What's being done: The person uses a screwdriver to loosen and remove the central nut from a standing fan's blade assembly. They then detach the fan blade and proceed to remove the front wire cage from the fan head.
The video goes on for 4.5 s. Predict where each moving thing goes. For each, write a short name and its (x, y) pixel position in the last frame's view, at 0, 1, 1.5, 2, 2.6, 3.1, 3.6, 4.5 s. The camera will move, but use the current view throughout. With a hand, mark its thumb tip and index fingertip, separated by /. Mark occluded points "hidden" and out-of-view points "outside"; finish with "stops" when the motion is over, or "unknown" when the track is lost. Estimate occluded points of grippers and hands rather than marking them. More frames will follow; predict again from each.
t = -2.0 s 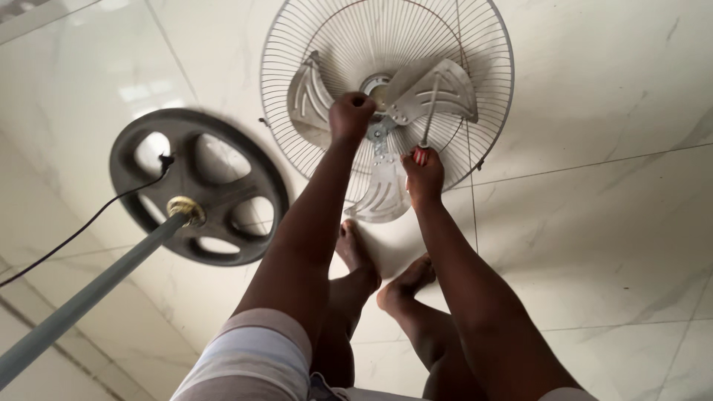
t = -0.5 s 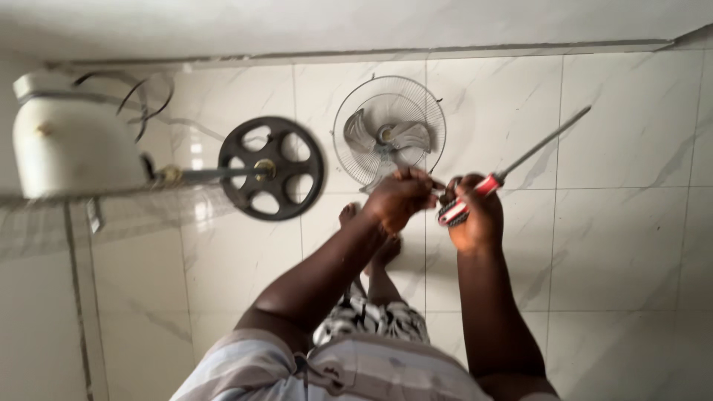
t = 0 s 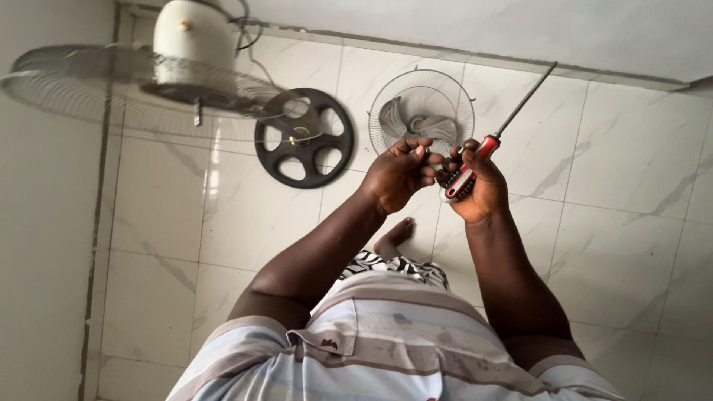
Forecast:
red-handled screwdriver: (497, 136) (485, 56) (495, 32) (500, 24) (504, 34) (502, 67) (495, 75) (583, 67)
small metal screw: (428, 150) (416, 89) (429, 78) (433, 73) (446, 73) (456, 74) (466, 83) hidden
left hand: (418, 148)/(427, 144) (406, 92)/(415, 76) (418, 77)/(427, 67) (423, 75)/(435, 55) (450, 84)/(459, 73) (441, 74)/(454, 76) (453, 82)/(464, 83) (464, 92)/(469, 99)
right hand: (467, 155)/(472, 149) (451, 95)/(454, 82) (462, 77)/(464, 65) (469, 71)/(470, 59) (461, 81)/(469, 68) (454, 99)/(475, 84) (467, 93)/(481, 85) (522, 96)/(545, 84)

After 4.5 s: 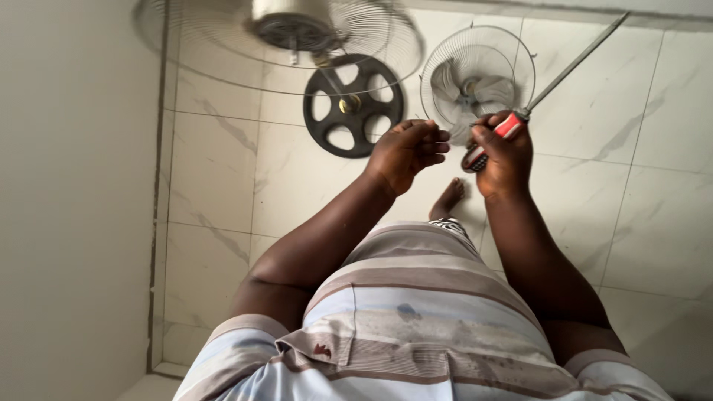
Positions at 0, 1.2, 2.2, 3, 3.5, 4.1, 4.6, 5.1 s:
red-handled screwdriver: (528, 108) (498, 156) (478, 155) (480, 154) (503, 175) (484, 186) (481, 188) (477, 147)
small metal screw: hidden hidden hidden hidden hidden hidden (464, 173) (449, 150)
left hand: (427, 126)/(432, 132) (456, 163)/(457, 166) (453, 140)/(456, 136) (446, 140)/(447, 143) (474, 169)/(475, 172) (468, 183)/(461, 190) (461, 176)/(456, 181) (451, 145)/(447, 153)
right hand: (478, 132)/(497, 121) (479, 164)/(485, 166) (463, 162)/(469, 163) (464, 154)/(470, 154) (481, 172)/(490, 170) (469, 188)/(476, 186) (463, 181)/(471, 179) (450, 159)/(452, 152)

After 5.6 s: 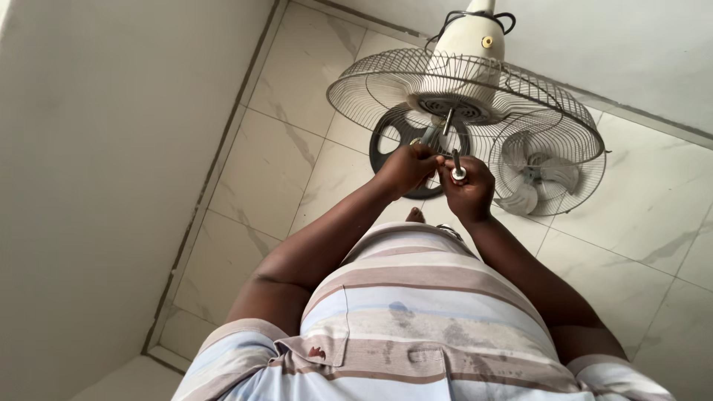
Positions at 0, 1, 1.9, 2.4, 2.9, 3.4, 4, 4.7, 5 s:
red-handled screwdriver: (458, 169) (456, 169) (476, 157) (454, 151) (440, 145) (437, 119) (448, 124) (457, 122) (464, 129)
small metal screw: (448, 184) (427, 166) hidden hidden hidden hidden (420, 113) (426, 112) hidden
left hand: (442, 161)/(441, 169) (413, 160)/(417, 160) (444, 157)/(446, 157) (427, 150)/(431, 147) (424, 136)/(428, 139) (421, 110)/(422, 113) (415, 108)/(420, 105) (421, 117)/(428, 107) (431, 123)/(436, 118)
right hand: (439, 168)/(449, 163) (424, 172)/(428, 171) (445, 169)/(450, 168) (431, 157)/(437, 156) (427, 140)/(432, 141) (429, 122)/(436, 112) (418, 126)/(422, 121) (428, 118)/(424, 116) (438, 124)/(436, 124)

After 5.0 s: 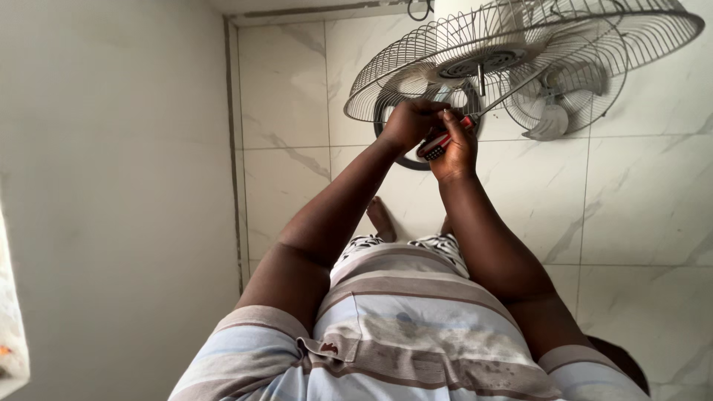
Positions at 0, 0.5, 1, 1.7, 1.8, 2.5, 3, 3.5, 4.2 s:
red-handled screwdriver: (477, 116) (481, 118) (491, 99) (503, 91) (506, 90) (514, 85) (507, 82) (505, 83) (501, 82)
rear wire fan cage: (501, 58) (501, 58) (501, 58) (501, 58) (501, 58) (560, 57) (556, 51) stops
left hand: (442, 114)/(446, 107) (447, 113)/(452, 108) (453, 95)/(455, 93) (434, 130)/(449, 111) (434, 113)/(443, 97) (435, 84)/(439, 74) (428, 80)/(436, 68) stops
right hand: (449, 114)/(447, 114) (455, 114)/(450, 115) (461, 92)/(460, 93) (468, 84)/(472, 84) (470, 83)/(475, 82) (475, 78)/(480, 76) stops

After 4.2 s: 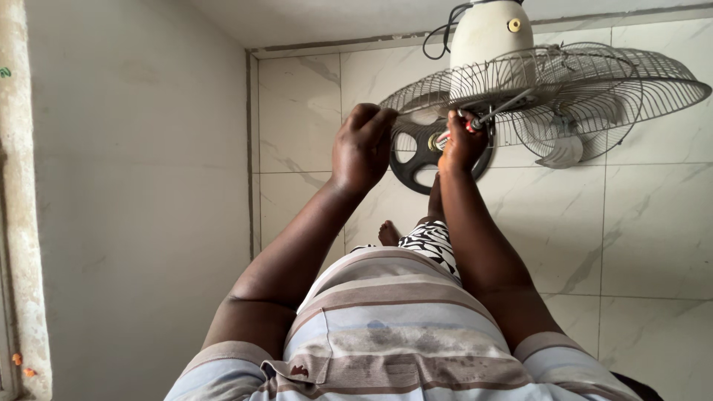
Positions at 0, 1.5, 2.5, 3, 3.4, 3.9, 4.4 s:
red-handled screwdriver: (481, 120) (420, 150) (429, 166) (436, 165) (433, 165) (430, 162) (428, 156)
rear wire fan cage: (521, 96) (501, 94) (501, 94) (501, 94) (509, 95) (516, 97) (519, 95)
left hand: (389, 123)/(393, 112) (403, 151)/(407, 165) (415, 159)/(414, 172) (423, 158)/(421, 173) (422, 155)/(419, 170) (419, 154)/(416, 169) (415, 148)/(414, 163)
right hand: (453, 113)/(460, 112) (421, 166)/(407, 162) (511, 110)/(521, 110) (511, 109)/(519, 107) (510, 109)/(518, 105) (523, 101)/(532, 97) (521, 100)/(527, 99)

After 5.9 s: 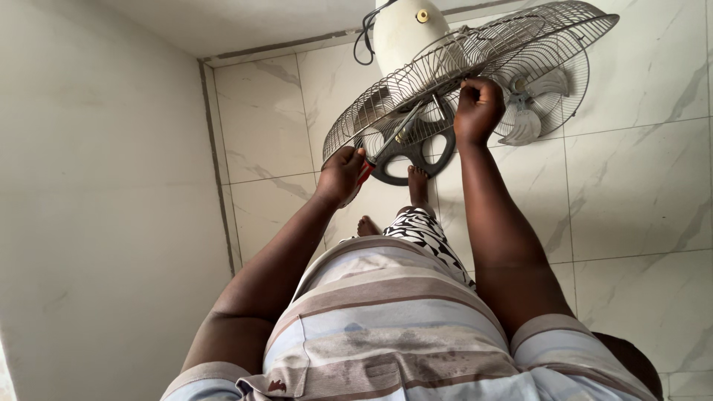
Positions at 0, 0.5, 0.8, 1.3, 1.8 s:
red-handled screwdriver: (377, 155) (378, 156) (376, 155) (401, 174) (400, 189)
left hand: (364, 149)/(365, 165) (363, 149)/(363, 165) (362, 149)/(362, 165) (386, 161)/(384, 179) (387, 178)/(384, 183)
right hand: (465, 82)/(472, 79) (471, 82)/(468, 83) (466, 91)/(470, 85) (470, 127)/(465, 123) (436, 169)/(434, 160)

